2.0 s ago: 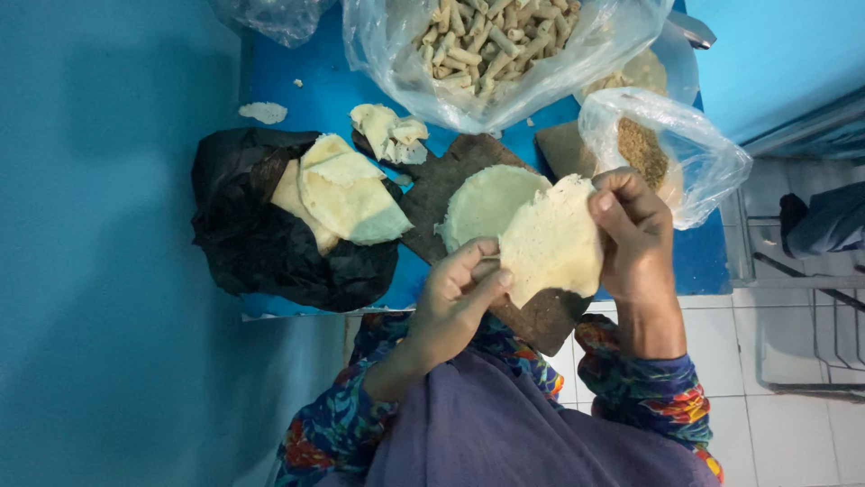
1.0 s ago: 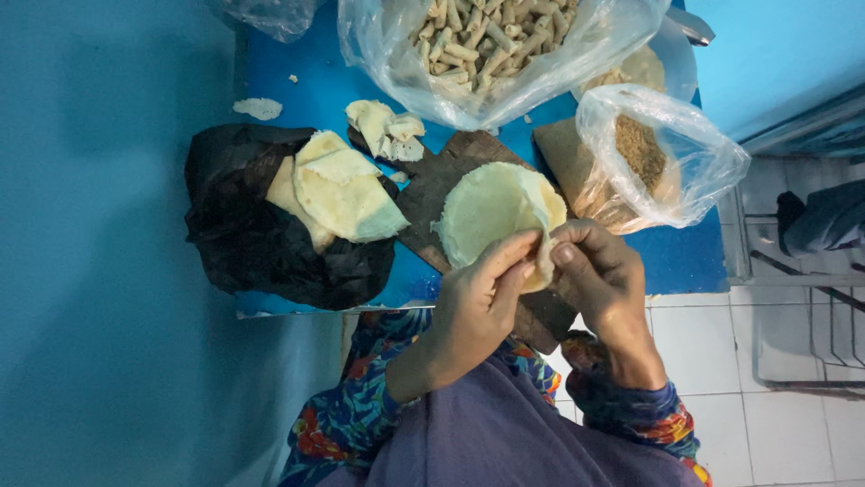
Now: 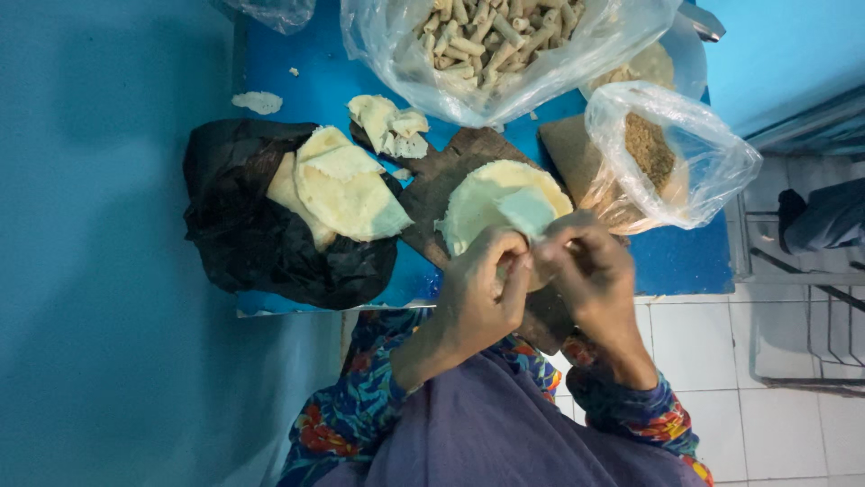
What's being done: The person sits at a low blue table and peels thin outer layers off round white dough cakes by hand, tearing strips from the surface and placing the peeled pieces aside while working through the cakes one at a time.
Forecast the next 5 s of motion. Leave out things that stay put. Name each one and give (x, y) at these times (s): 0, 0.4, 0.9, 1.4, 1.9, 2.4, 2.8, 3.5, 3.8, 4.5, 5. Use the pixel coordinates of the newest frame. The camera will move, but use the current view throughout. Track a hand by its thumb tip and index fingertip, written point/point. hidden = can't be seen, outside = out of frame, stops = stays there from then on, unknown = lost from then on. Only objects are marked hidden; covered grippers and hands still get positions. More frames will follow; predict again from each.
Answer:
thin round dough wrapper: (527, 221) (526, 229) (547, 237) (532, 246) (536, 270) (534, 257) (546, 244) (590, 224) (513, 224) (502, 225) (509, 194)
thin round dough wrapper: hidden hidden hidden hidden hidden hidden (502, 264) (419, 324) (427, 326) (444, 330) (526, 266)
left hand: (524, 261)/(520, 251) (525, 261)/(510, 221) (511, 249)/(530, 231) (525, 242)/(522, 222) (518, 247)/(520, 239) (521, 240)/(526, 233) (489, 234)/(501, 232) (445, 237)/(444, 222) (480, 268)/(472, 243) (475, 265)/(483, 245) (495, 267)/(511, 235)
right hand: (546, 248)/(557, 244) (546, 250)/(568, 235) (541, 259)/(564, 227) (558, 246)/(562, 234) (540, 249)/(550, 232) (559, 235)/(559, 227) (564, 241)/(575, 213) (627, 195)/(629, 195) (554, 205)/(555, 181) (526, 239)/(532, 187) (559, 251)/(559, 240)

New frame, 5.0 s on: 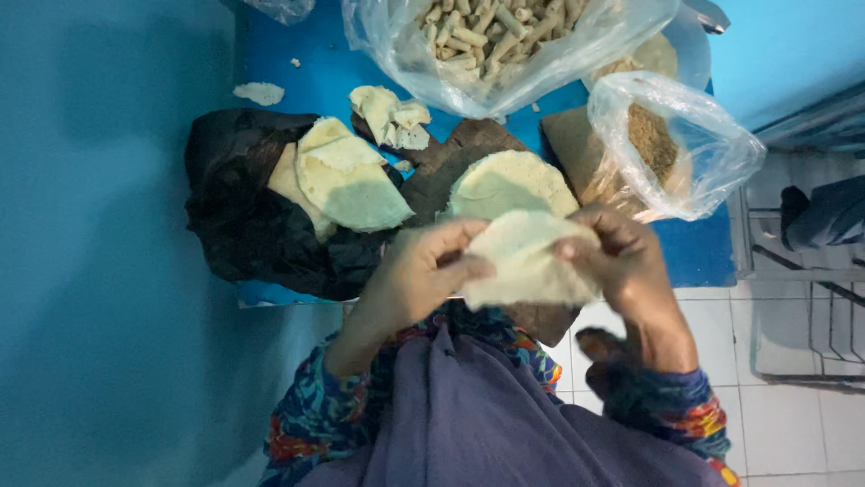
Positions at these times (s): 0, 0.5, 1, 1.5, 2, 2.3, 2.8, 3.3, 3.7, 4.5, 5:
thin round dough wrapper: (527, 260) (513, 207) (509, 218) (511, 216) (511, 216) (511, 216) (511, 216) (511, 216) (511, 216) hidden hidden
thin round dough wrapper: hidden hidden hidden hidden hidden hidden (498, 216) (594, 186) (550, 246) (511, 218) (509, 218)
thin round dough wrapper: (347, 177) (347, 177) (347, 177) (364, 186) (433, 206) (480, 259) (482, 232) (479, 275) (423, 331) (438, 285) (440, 289)
left hand: (496, 260)/(512, 228) (474, 244)/(493, 225) (473, 258)/(487, 240) (349, 159)/(339, 138) (404, 200)/(406, 195) (479, 211)/(484, 198) (483, 277)/(443, 218) (436, 290)/(459, 257) (450, 276)/(456, 222) (475, 221)/(456, 217) (472, 229)/(450, 218)
right hand: (561, 245)/(560, 234) (560, 230)/(547, 215) (562, 260)/(546, 244) (525, 280)/(522, 249) (507, 287)/(548, 204) (480, 252)/(472, 225) (497, 232)/(500, 199) (632, 180)/(629, 151) (555, 228)/(540, 215) (528, 196)/(539, 173) (540, 196)/(547, 169)

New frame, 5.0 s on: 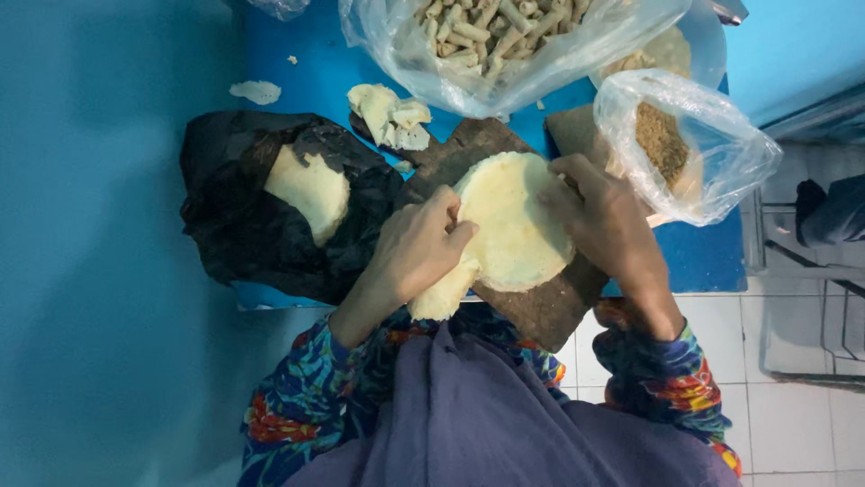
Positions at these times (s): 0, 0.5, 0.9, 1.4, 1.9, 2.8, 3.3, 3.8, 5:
thin round dough wrapper: (511, 221) (486, 189) stops
folded dough wrapper: hidden hidden hidden hidden hidden hidden hidden (489, 261) (362, 209)
thin round dough wrapper: (442, 289) (446, 270) (540, 254) (548, 230) (508, 185) (522, 235) (523, 226) (528, 227) (646, 198)
left hand: (475, 227)/(453, 215) (399, 208)/(413, 229) (476, 244)/(501, 217) (490, 273)/(516, 228) (499, 255)/(508, 190) (501, 241)/(494, 180) (508, 252)/(501, 204) (487, 233)/(494, 223) (352, 183)/(345, 175)
right hand: (545, 194)/(553, 167) (532, 269)/(541, 209) (591, 213)/(585, 215) (604, 178)/(608, 165) (529, 257)/(533, 243) (569, 225)/(560, 218) (557, 228)/(564, 218) (568, 222)/(571, 200) (676, 183)/(678, 162)

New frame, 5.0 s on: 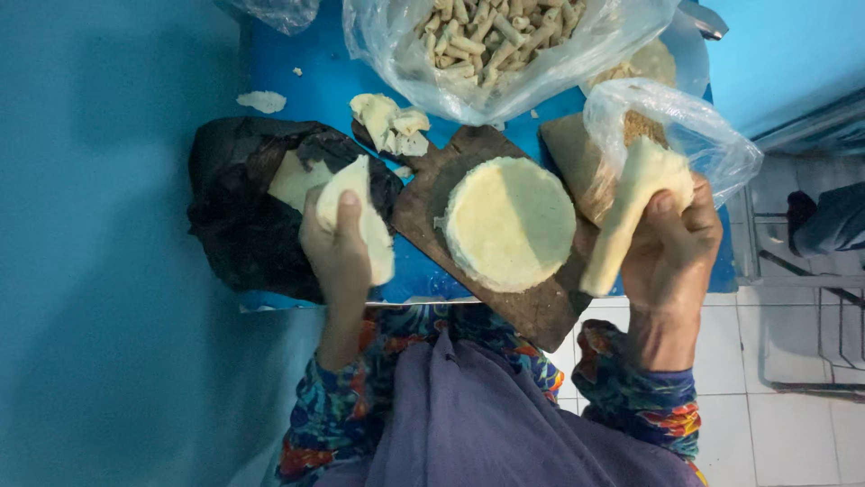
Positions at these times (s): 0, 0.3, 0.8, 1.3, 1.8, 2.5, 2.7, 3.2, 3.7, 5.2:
thin round dough wrapper: (638, 203) (555, 259) (540, 256) (541, 255) (521, 230) (533, 239) (530, 235) (567, 238) (521, 237) (514, 228)
left hand: (353, 191)/(346, 183) (489, 248)/(476, 191) (499, 244)/(515, 238) (482, 221)/(507, 195) (465, 226)/(517, 209) (428, 223)/(511, 210) (420, 222)/(499, 213) (503, 266)/(514, 257) (529, 265)/(537, 241) (524, 257)/(530, 235)
right hand: (666, 188)/(668, 168) (603, 225)/(594, 220) (584, 217)/(568, 203) (590, 224)/(584, 215) (607, 187)/(614, 152) (605, 204)/(614, 188) (605, 208)/(612, 194) (637, 190)/(645, 182) (544, 284)/(571, 263) (553, 257)/(545, 258)

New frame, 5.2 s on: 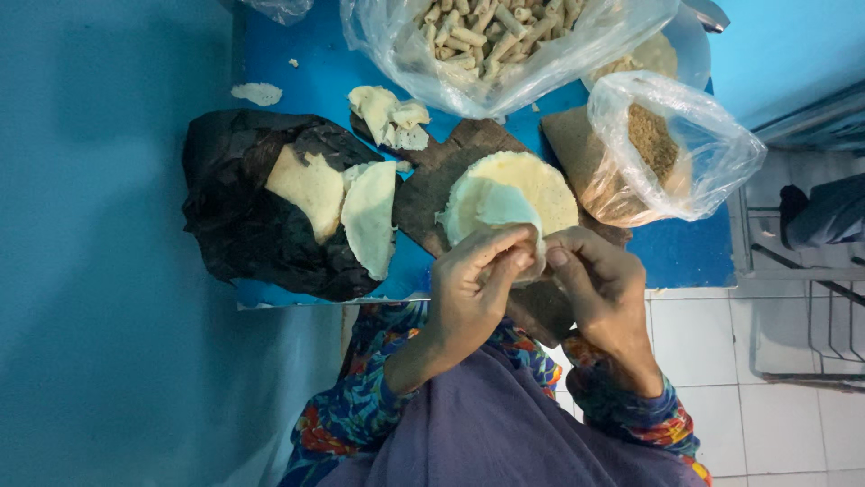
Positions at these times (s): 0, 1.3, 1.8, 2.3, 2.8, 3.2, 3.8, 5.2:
thin round dough wrapper: (514, 223) (509, 221) (515, 237) (525, 240) (516, 243) (515, 256) (511, 251) (514, 262)
left hand: (525, 252)/(531, 230) (515, 245)/(514, 241) (511, 266)/(499, 234) (496, 250)/(518, 230) (516, 267)/(503, 228) (481, 256)/(495, 234) (492, 256)/(510, 236) (491, 247)/(491, 236)
right hand: (553, 252)/(544, 253) (542, 254)/(537, 254) (543, 249)/(553, 241) (528, 270)/(553, 223) (532, 244)/(540, 225) (548, 232)/(544, 219) (511, 277)/(523, 229) (519, 248)/(538, 236)

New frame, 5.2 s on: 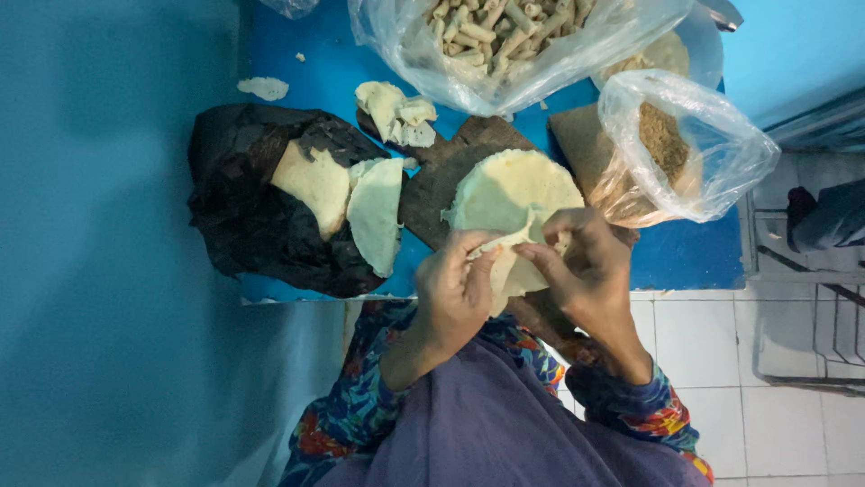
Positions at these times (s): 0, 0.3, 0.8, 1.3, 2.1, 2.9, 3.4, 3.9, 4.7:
thin round dough wrapper: (519, 261) (518, 265) (518, 259) (516, 256) (516, 251) (603, 242) (524, 217) (518, 218) (516, 260)
thin round dough wrapper: hidden hidden hidden hidden (484, 260) (386, 276) (467, 266) (466, 273) (547, 191)
left hand: (495, 246)/(496, 234) (492, 254)/(500, 239) (490, 249)/(484, 237) (508, 252)/(506, 239) (490, 246)/(484, 234) (359, 229)/(360, 212) (488, 265)/(490, 236) (486, 263)/(493, 243) (494, 218)/(514, 206)
right hand: (523, 247)/(543, 235) (532, 245)/(534, 240) (553, 228)/(552, 222) (524, 250)/(535, 228) (537, 247)/(545, 226) (618, 201)/(615, 202) (552, 179)/(555, 163) (566, 194)/(574, 163) (614, 209)/(612, 203)

